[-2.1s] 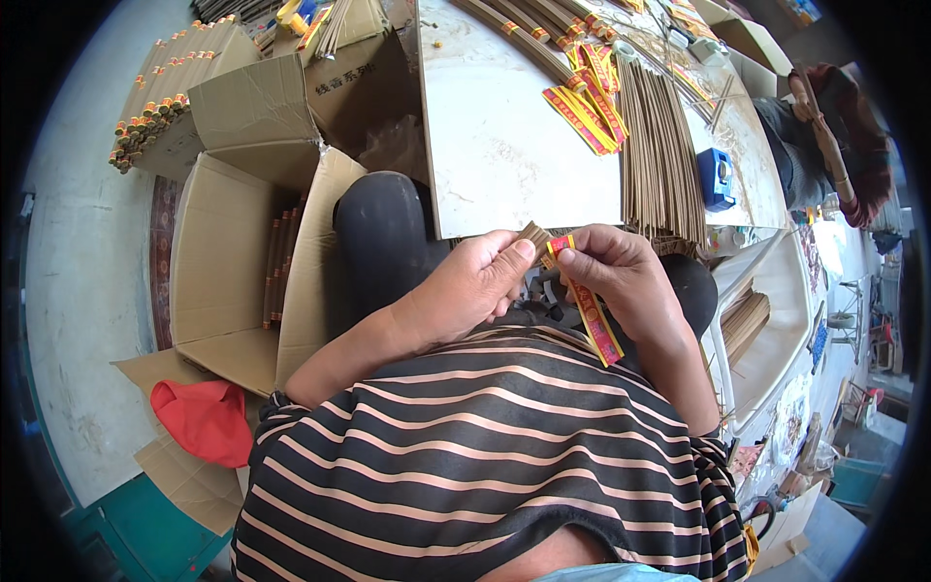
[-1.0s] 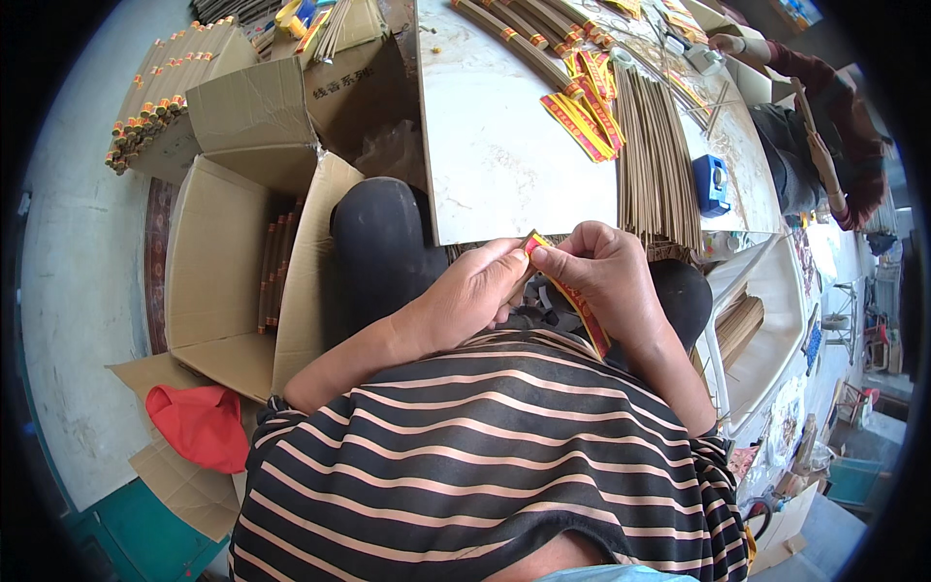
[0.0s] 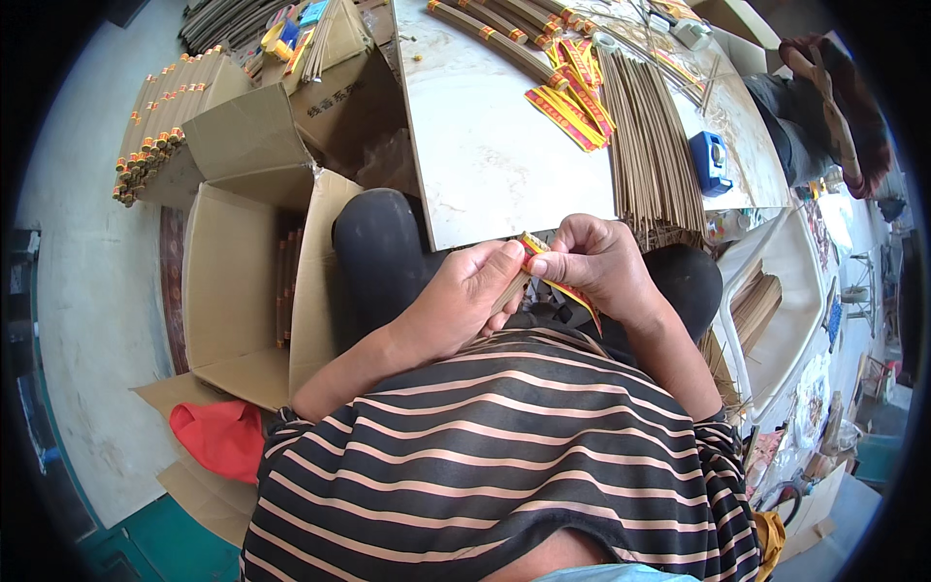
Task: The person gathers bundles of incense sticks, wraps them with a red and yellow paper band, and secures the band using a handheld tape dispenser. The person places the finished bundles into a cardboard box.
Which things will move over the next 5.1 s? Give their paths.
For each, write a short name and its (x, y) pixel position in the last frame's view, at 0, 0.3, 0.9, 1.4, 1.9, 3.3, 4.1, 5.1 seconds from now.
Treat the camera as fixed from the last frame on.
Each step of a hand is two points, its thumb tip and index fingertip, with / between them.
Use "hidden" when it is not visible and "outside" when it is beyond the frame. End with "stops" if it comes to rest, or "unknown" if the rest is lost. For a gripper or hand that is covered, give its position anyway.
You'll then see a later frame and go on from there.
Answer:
bundle of brown incense sticks: (503, 297) (507, 297) (508, 290) (535, 293) (548, 303) (532, 324) (510, 303) (517, 317)
red and yellow paper band: (553, 276) (556, 277) (534, 244) (551, 248) (570, 267) (577, 300) (538, 251) (563, 268)
left hand: (514, 244)/(530, 282) (519, 245)/(534, 281) (522, 245)/(536, 271) (542, 263)/(527, 233) (564, 279)/(552, 221) (552, 265)/(561, 249) (538, 260)/(526, 227) (543, 235)/(570, 271)
right hand: (529, 263)/(555, 266) (536, 263)/(560, 265) (538, 238)/(572, 229) (548, 270)/(552, 276) (568, 286)/(553, 282) (583, 305)/(565, 292) (542, 269)/(554, 277) (566, 289)/(565, 247)

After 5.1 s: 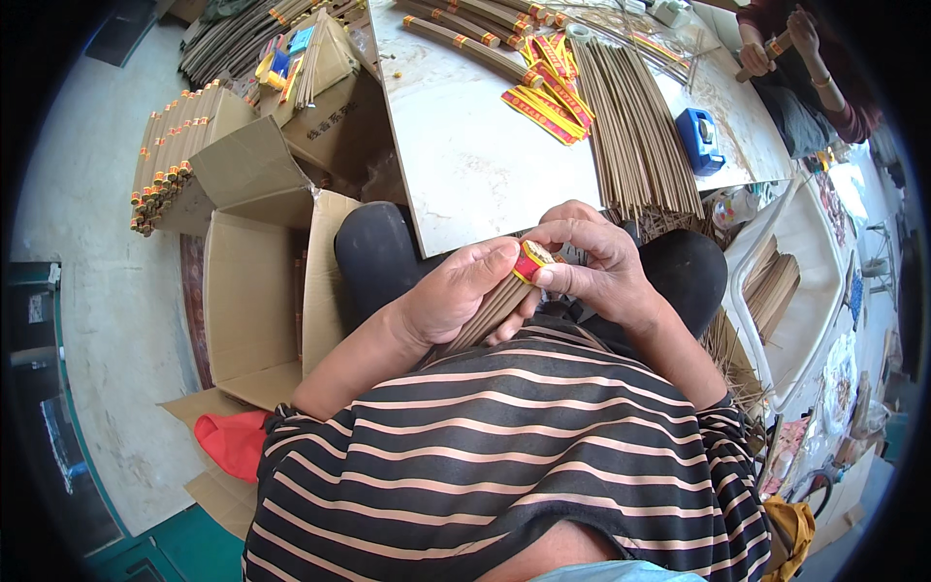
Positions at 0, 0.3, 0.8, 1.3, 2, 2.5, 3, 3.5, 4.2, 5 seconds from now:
bundle of brown incense sticks: (487, 314) (503, 314) (528, 306) (575, 213) (629, 172) (632, 173) (632, 172) (594, 196) (520, 267) (519, 266)
red and yellow paper band: (529, 263) (547, 259) (570, 256) (640, 148) (700, 115) (700, 115) (702, 115) (699, 132) (630, 154) (618, 155)
left hand: (503, 233)/(541, 266) (541, 261)/(557, 272) (566, 260)/(571, 283) (639, 134)/(636, 165) (703, 113)/(697, 128) (706, 114)/(698, 127) (707, 115)/(698, 128) (690, 120)/(692, 146) (624, 152)/(633, 186) (619, 156)/(628, 187)
right hand: (533, 284)/(530, 242) (545, 279)/(553, 258) (569, 277)/(585, 263) (714, 153)/(716, 156) (708, 151)/(708, 155) (711, 172)/(708, 179) (712, 177)/(708, 182) (730, 165)/(721, 174) (641, 180)/(642, 191) (625, 183)/(643, 184)

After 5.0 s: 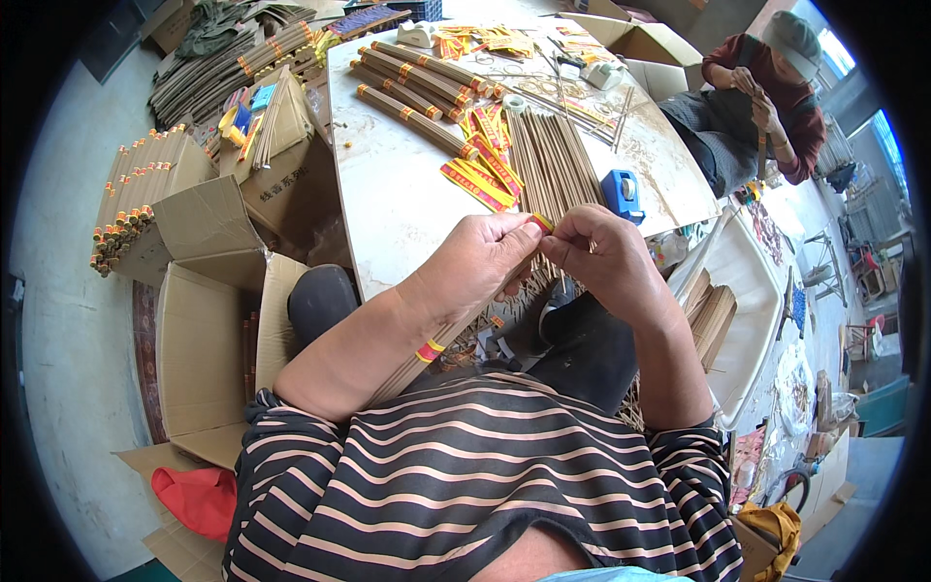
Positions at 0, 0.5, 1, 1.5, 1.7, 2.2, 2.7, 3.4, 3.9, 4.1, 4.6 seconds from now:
bundle of brown incense sticks: (454, 326) (458, 327) (462, 329) (470, 314) (471, 309) (468, 319) (460, 323) (461, 321) (467, 319) (465, 322) (466, 329)
left hand: (538, 225)/(547, 250) (536, 223)/(547, 247) (541, 219)/(552, 252) (519, 214)/(529, 240) (515, 212)/(520, 239) (529, 212)/(534, 238) (522, 211)/(532, 237) (517, 209)/(533, 236) (509, 202)/(549, 216) (510, 204)/(552, 216) (512, 210)/(554, 219)
right hand: (545, 247)/(561, 247) (545, 243)/(566, 250) (544, 240)/(564, 246) (533, 240)/(549, 238) (531, 238)/(541, 252) (583, 240)/(575, 238) (552, 246)/(549, 250) (544, 236)/(546, 243) (547, 245)/(548, 243) stops

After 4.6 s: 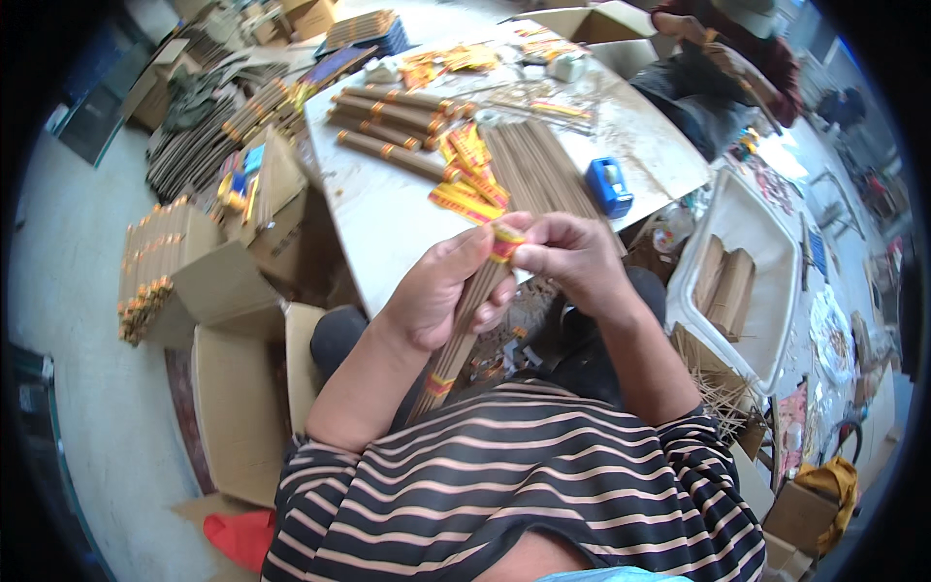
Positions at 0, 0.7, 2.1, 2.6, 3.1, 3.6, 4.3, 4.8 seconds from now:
bundle of brown incense sticks: (455, 346) (470, 344) (460, 349) (385, 260) (481, 217) (430, 195) (378, 285) (395, 284)
red and yellow paper band: (505, 244) (495, 276) (513, 254) (346, 105) (312, 244) (438, 280) (491, 371) (507, 370)
left hand: (471, 228)/(517, 225) (468, 248)/(530, 248) (489, 236)/(521, 269) (297, 111)/(385, 99) (312, 239)/(344, 221) (383, 274)/(394, 268) (296, 210)/(304, 214) (318, 194)/(315, 197)
right hand: (511, 256)/(515, 254) (510, 289)/(493, 258) (508, 268)/(481, 243) (552, 212)/(530, 194) (490, 222)/(487, 189) (405, 229)/(421, 220) (391, 315)/(407, 305) (406, 314)/(423, 300)

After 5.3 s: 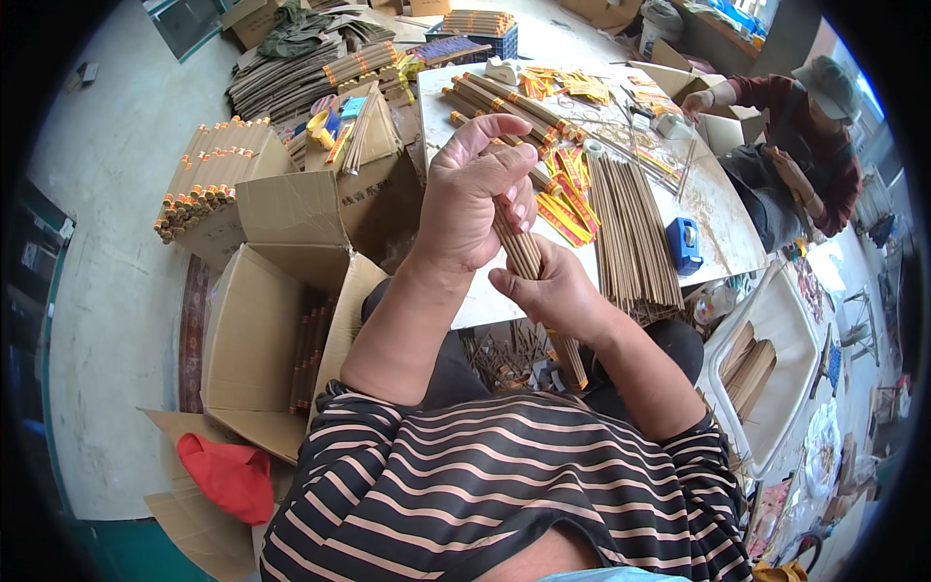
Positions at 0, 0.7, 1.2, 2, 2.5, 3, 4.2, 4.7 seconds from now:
bundle of brown incense sticks: (527, 265) (524, 232) (528, 262) (550, 189) (538, 200) (559, 206) (491, 381) (485, 364)
left hand: (529, 151)/(519, 131) (548, 170)/(532, 169) (527, 150)/(517, 146) (598, 136)/(578, 88) (590, 161)/(565, 136) (577, 182)/(574, 145) (540, 311)/(549, 342) (521, 300)/(533, 332)
right hand: (494, 279)/(509, 277) (503, 265)/(520, 230) (501, 269)/(513, 265) (506, 214)/(515, 177) (498, 218)/(508, 187) (501, 263)/(509, 191) (556, 315)/(544, 300) (529, 309)/(525, 294)

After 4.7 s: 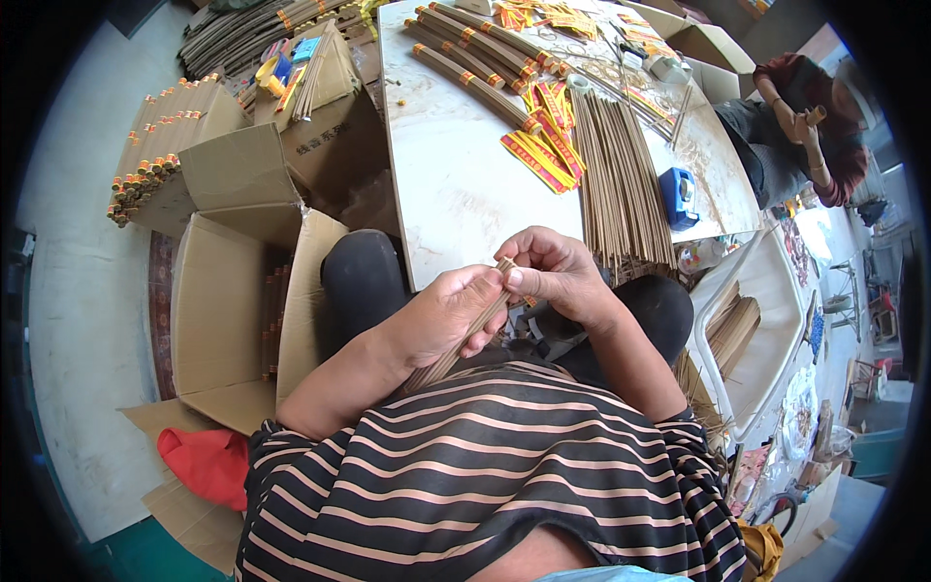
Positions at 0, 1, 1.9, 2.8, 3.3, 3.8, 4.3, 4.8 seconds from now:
bundle of brown incense sticks: (454, 342) (433, 300) (434, 320) (445, 351) (444, 346) (446, 344) (452, 345) (471, 331)
red and yellow paper band: (534, 163) (538, 170) (522, 282) (512, 300) (507, 295) (508, 296) (504, 285) (501, 282)
left hand: (494, 266)/(509, 301) (456, 241)/(474, 269) (461, 248)/(475, 247) (484, 278)/(505, 282) (472, 270)/(505, 280) (474, 268)/(505, 291) (478, 269)/(504, 298) (482, 275)/(513, 288)
right hand: (505, 276)/(498, 256) (540, 172)/(550, 174) (520, 277)/(515, 273) (503, 283)/(507, 293) (496, 279)/(505, 290) (494, 279)/(504, 291) (500, 282)/(513, 296) (506, 289)/(521, 294)

